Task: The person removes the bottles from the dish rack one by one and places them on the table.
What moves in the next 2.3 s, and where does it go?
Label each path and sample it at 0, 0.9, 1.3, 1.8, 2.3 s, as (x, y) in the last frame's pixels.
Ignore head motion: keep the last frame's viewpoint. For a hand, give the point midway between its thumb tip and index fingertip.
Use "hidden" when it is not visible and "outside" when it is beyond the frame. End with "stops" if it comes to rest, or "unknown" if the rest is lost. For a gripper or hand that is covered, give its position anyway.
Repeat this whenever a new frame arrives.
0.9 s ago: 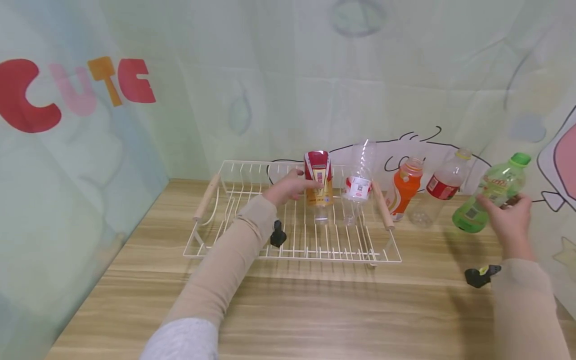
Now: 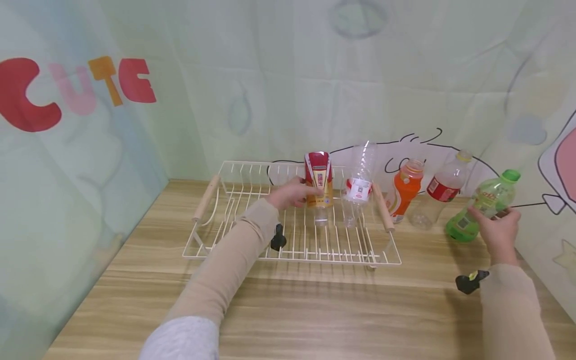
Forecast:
red and yellow labeled tea bottle: (319, 185) (320, 185) (319, 178) (318, 165) (325, 167)
left hand: (306, 187) (307, 186) (306, 179) (302, 165) (306, 165)

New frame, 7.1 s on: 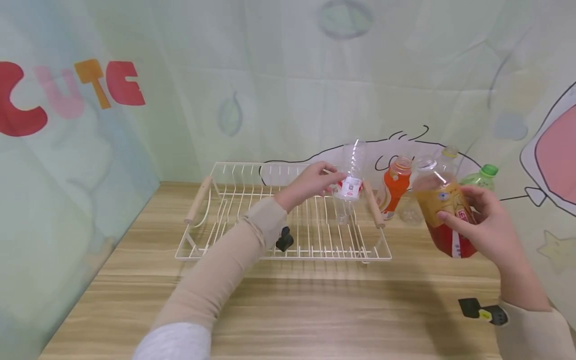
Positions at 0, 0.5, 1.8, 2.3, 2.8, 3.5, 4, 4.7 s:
red and yellow labeled tea bottle: (444, 209) (480, 199) (507, 223) (502, 226) (495, 231) (490, 233) (490, 232) (492, 237)
clear water bottle with red and white label: (351, 182) (351, 182) (349, 182) (350, 182) (350, 182) (350, 182) (347, 176) (352, 167)
left hand: (330, 174) (327, 171) (332, 180) (332, 182) (334, 186) (333, 184) (331, 178) (333, 169)
right hand: (438, 199) (479, 191) (507, 222) (500, 225) (494, 229) (485, 232) (485, 231) (513, 218)

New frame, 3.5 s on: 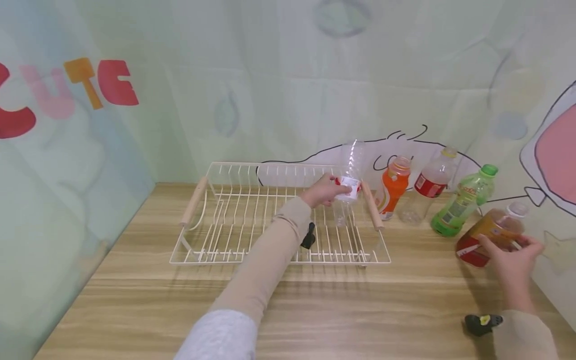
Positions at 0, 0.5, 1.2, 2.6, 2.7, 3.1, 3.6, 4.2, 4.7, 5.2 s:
clear water bottle with red and white label: (348, 183) (345, 177) (350, 167) (357, 212) (354, 216) (353, 231) (346, 241) (342, 246) (343, 247) (350, 243)
left hand: (331, 184) (329, 178) (331, 169) (333, 209) (332, 213) (331, 226) (331, 232) (334, 237) (335, 237) (330, 226)
right hand: (484, 232) (485, 231) (513, 218) (408, 195) (398, 200) (366, 220) (349, 232) (339, 245) (338, 247) (348, 245)

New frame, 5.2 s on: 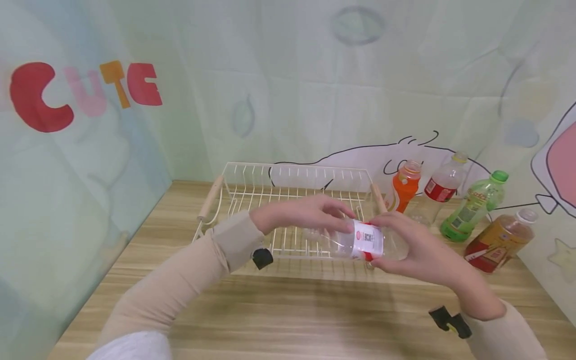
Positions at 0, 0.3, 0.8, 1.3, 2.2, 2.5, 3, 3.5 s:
clear water bottle with red and white label: (361, 241) (376, 233) (411, 214) (445, 205) (461, 207) (458, 209) (449, 215) (444, 218)
left hand: (341, 224) (329, 206) (291, 179) (238, 173) (195, 192) (197, 199) (204, 207) (204, 209)
right hand: (358, 242) (375, 238) (410, 223) (438, 207) (452, 206) (449, 209) (441, 214) (436, 218)

